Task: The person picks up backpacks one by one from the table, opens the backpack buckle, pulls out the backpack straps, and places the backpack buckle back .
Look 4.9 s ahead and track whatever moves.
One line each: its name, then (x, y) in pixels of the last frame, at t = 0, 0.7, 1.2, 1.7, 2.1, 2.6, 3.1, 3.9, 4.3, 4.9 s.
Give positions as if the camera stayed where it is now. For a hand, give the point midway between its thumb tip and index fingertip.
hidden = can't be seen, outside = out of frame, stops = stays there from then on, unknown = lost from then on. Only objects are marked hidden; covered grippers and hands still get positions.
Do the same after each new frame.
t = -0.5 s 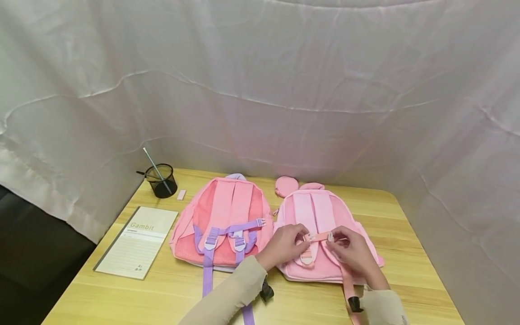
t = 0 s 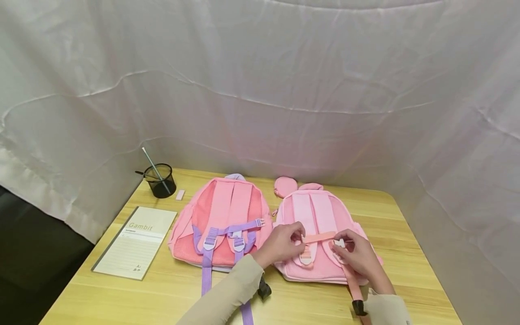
peach backpack chest strap with buckle: (318, 237) (309, 236) (308, 238) stops
right hand: (334, 242) (318, 230) (314, 237) (313, 239) stops

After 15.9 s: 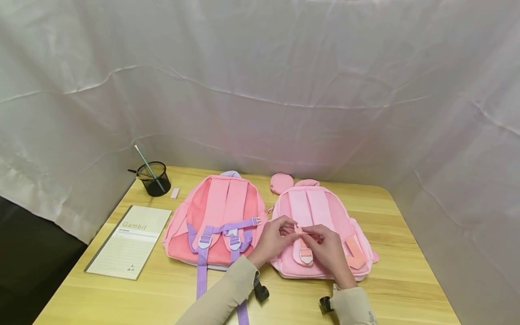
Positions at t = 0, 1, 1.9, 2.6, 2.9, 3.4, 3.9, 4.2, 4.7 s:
left hand: (300, 230) (300, 230) (298, 229) (296, 223) (291, 219) (284, 214) (279, 214) (277, 215) (274, 218)

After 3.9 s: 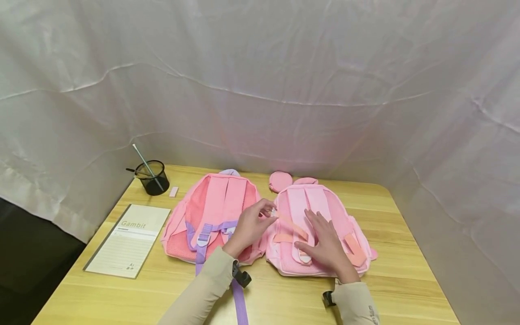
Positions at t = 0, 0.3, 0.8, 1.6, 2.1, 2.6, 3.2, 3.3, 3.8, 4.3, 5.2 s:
left hand: (278, 212) (275, 213) (273, 216) (272, 218) (272, 223) (271, 224) (271, 224) (271, 225) (271, 225) (271, 225) (268, 216)

